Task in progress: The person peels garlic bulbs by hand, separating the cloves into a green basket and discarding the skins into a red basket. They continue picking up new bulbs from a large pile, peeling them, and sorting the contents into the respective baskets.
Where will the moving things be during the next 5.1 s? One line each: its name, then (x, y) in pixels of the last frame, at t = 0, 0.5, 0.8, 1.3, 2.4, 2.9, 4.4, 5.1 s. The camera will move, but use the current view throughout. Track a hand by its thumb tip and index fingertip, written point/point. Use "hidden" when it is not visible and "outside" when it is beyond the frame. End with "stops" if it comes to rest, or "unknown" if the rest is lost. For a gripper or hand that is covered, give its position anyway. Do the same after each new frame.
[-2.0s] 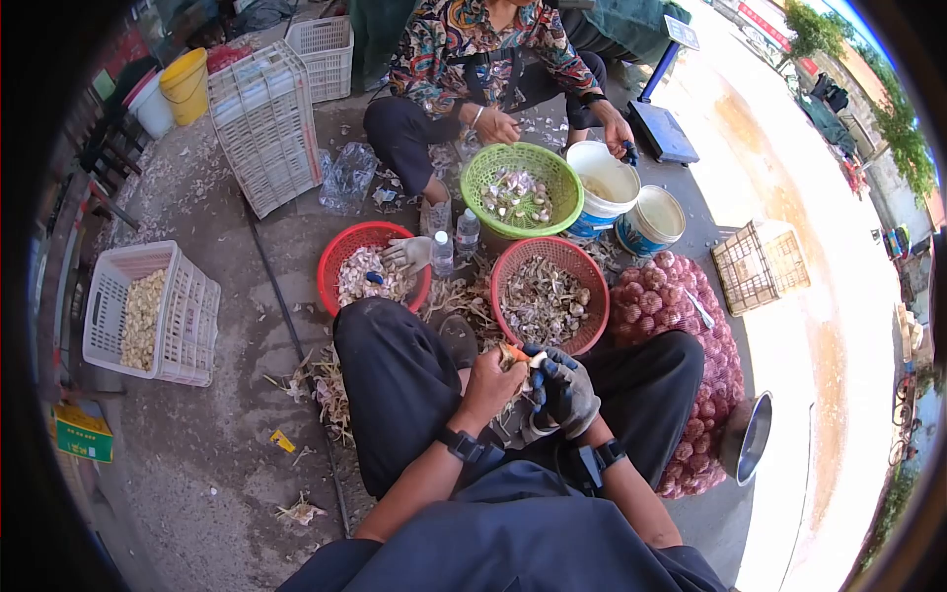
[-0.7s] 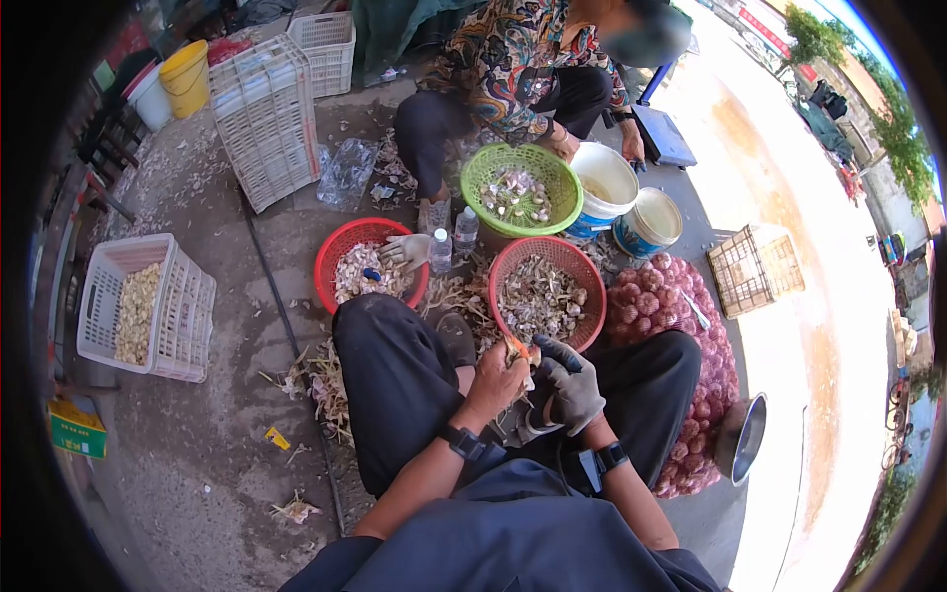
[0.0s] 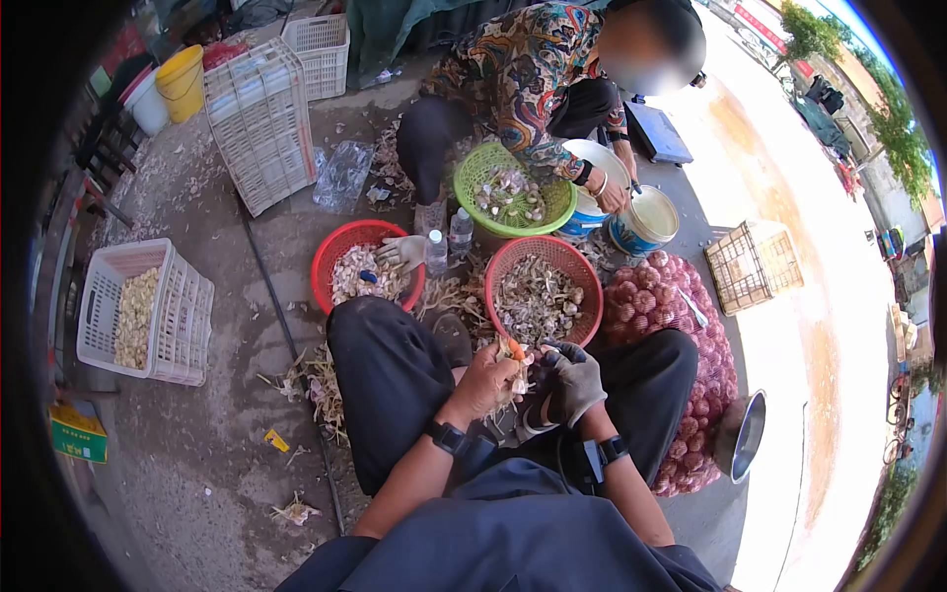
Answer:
small orange-handled knife: (515, 349) (524, 357) (523, 359) (523, 359) (519, 350) (516, 346) (534, 340) (500, 335)
garlic clove: (546, 351) (540, 365) (537, 365) (536, 367) (540, 356) (535, 355) hidden hidden
garlic bulb with dry stalk: (519, 379) hidden hidden hidden hidden (524, 381) (534, 365) (506, 356)
left hand: (517, 363)/(529, 356) (528, 367)/(529, 361) (528, 370)/(526, 363) (527, 369)/(523, 361) (527, 360)/(529, 359) (524, 359)/(525, 361) (537, 346)/(541, 345) (503, 342)/(510, 332)
right hand: (548, 351)/(544, 347) (536, 371)/(535, 365) (535, 372)/(535, 369) (535, 373)/(536, 372) (540, 365)/(537, 349) (541, 360)/(528, 350) (596, 199)/(590, 203) (515, 376)/(519, 348)

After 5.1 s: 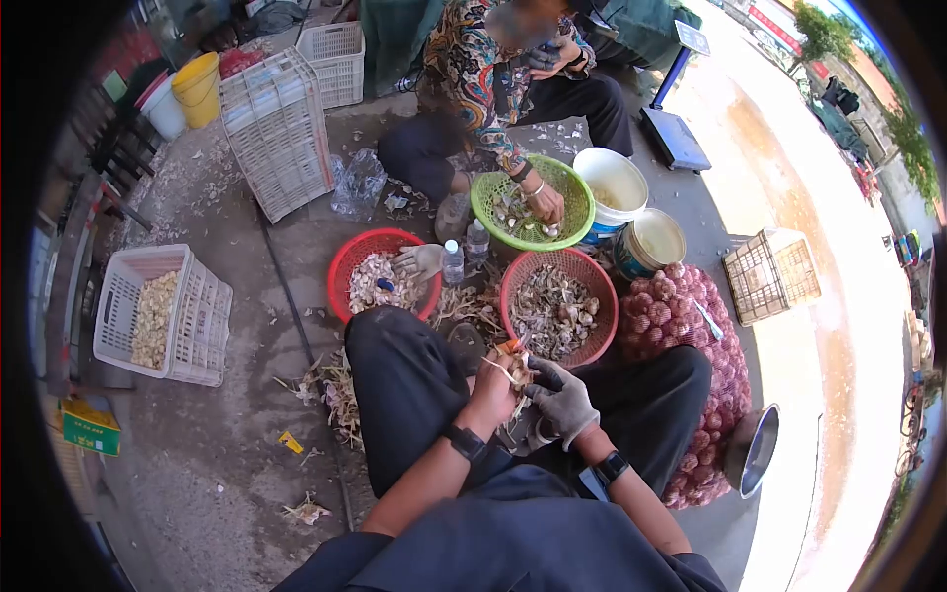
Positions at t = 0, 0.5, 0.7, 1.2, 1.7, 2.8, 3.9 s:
garlic bulb with dry stalk: (516, 369) (527, 369) (528, 381) (509, 365) (509, 351) (532, 357) (527, 367)
left hand: (515, 355)/(521, 345) (537, 369)/(539, 372) (529, 380)/(529, 376) (518, 365)/(519, 372) (520, 363)/(517, 365) (520, 343)/(538, 352) (533, 370)/(541, 371)
right hand: (525, 389)/(530, 361) (536, 391)/(540, 369) (536, 388)/(540, 370) (529, 381)/(536, 361) (532, 363)/(532, 352) (559, 351)/(543, 342) (526, 389)/(530, 360)

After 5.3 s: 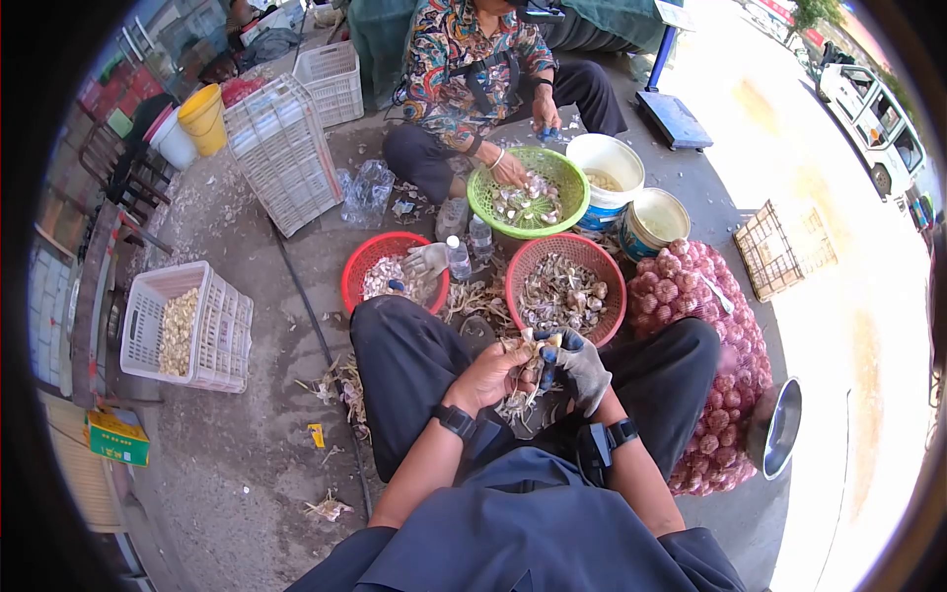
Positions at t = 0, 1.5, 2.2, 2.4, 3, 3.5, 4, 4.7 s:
small orange-handled knife: hidden (521, 321) (528, 329) (517, 331) (515, 329) (366, 265) hidden hidden
garlic bulb with dry stalk: (531, 349) (514, 335) (522, 344) (519, 341) (507, 345) (369, 285) (313, 316) hidden
left hand: (526, 348)/(538, 349) (503, 325)/(528, 320) (514, 328)/(532, 329) (525, 331)/(532, 336) (493, 319)/(516, 327) (336, 266)/(368, 256) (290, 307)/(311, 297) (380, 422)/(374, 423)
right hand: (541, 352)/(538, 339) (520, 354)/(525, 334) (532, 339)/(532, 338) (536, 341)/(538, 334) (554, 332)/(543, 331) (559, 329)/(551, 328) (550, 328)/(546, 327) (547, 317)/(541, 321)

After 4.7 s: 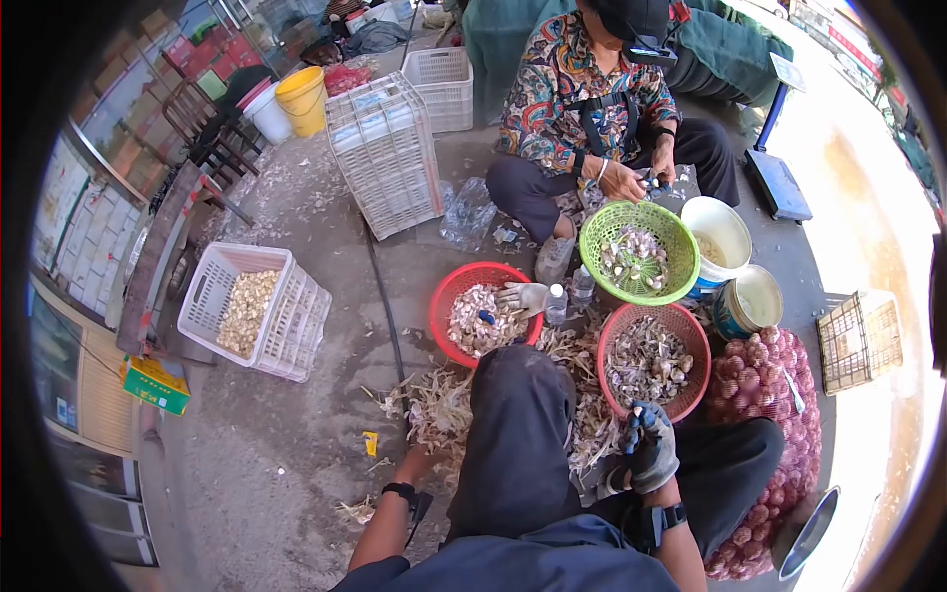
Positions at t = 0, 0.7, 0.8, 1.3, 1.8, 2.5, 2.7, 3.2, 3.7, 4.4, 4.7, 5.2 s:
small orange-handled knife: hidden (628, 422) (629, 435) (626, 440) (622, 437) (619, 436) (615, 436) (618, 437) (612, 440) stops
garlic clove: (638, 411) (641, 439) (643, 443) (636, 452) (631, 450) (631, 446) (640, 452) (627, 451) (622, 452) (617, 456) (620, 451) (623, 448)
left hand: (441, 453)/(435, 452) (632, 438)/(634, 430) (636, 450)/(637, 443) (630, 454)/(630, 452) (626, 447)/(625, 449) (625, 446)/(630, 450) (617, 450)/(622, 448) (623, 450)/(622, 444) (616, 452)/(617, 452) (611, 453)/(617, 454) (611, 455)/(616, 451) (612, 448)/(617, 445)
right hand: (645, 409)/(637, 408) (656, 438)/(640, 432) (658, 441)/(644, 436) (648, 447)/(643, 441) (642, 446)/(636, 436) (639, 446)/(634, 431) (655, 440)/(640, 435) (626, 456)/(628, 447) (624, 460)/(626, 452) (617, 465)/(617, 446) (633, 457)/(628, 439) (634, 447)/(628, 433)

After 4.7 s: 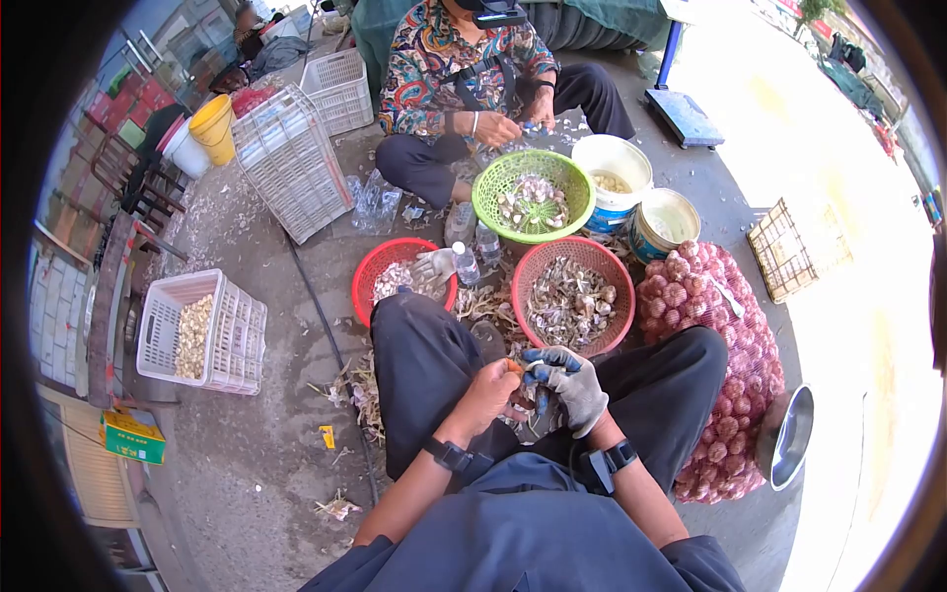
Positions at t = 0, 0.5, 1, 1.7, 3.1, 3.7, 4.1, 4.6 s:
small orange-handled knife: (513, 366) (514, 360) (507, 363) (504, 354) (538, 379) (531, 362) (499, 346) (503, 351)
small garlic bulb: hidden hidden hidden hidden hidden (610, 267) (535, 344) (525, 365)
left hand: (520, 378)/(527, 374) (519, 370)/(524, 367) (515, 370)/(522, 373) (509, 363)/(516, 363) (532, 391)/(543, 382) (527, 375)/(536, 368) (504, 355)/(508, 346) (517, 358)/(516, 359)
right hand: (538, 373)/(530, 358) (539, 364)/(532, 353) (531, 367)/(526, 360) (525, 369)/(524, 355) (602, 234)/(600, 229) (618, 242)/(607, 239) (527, 354)/(533, 315) (525, 376)/(523, 343)

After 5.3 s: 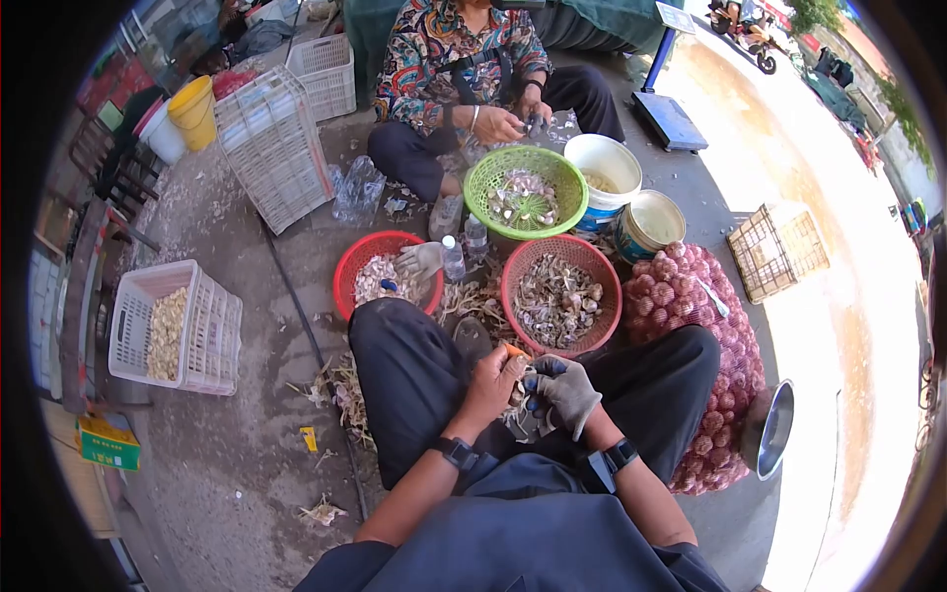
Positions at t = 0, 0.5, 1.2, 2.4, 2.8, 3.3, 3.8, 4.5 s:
small orange-handled knife: (513, 351) (500, 340) (494, 339) (509, 349) (509, 349) (498, 347) (515, 356) (517, 359)
small garlic bulb: (525, 373) (503, 349) (493, 349) (505, 363) (506, 364) (501, 361) (504, 368) hidden
left hand: (527, 359)/(524, 359) (509, 350)/(513, 339) (499, 355)/(505, 344) (516, 359)/(516, 360) (514, 358)/(513, 357) (505, 359)/(508, 358) (520, 366)/(519, 359) (519, 368)/(515, 363)
right hand: (527, 379)/(525, 376) (540, 363)/(534, 346) (561, 343)/(541, 345) (529, 360)/(530, 357) (524, 366)/(525, 359) (537, 358)/(527, 351) (533, 366)/(531, 358) (530, 370)/(531, 362)

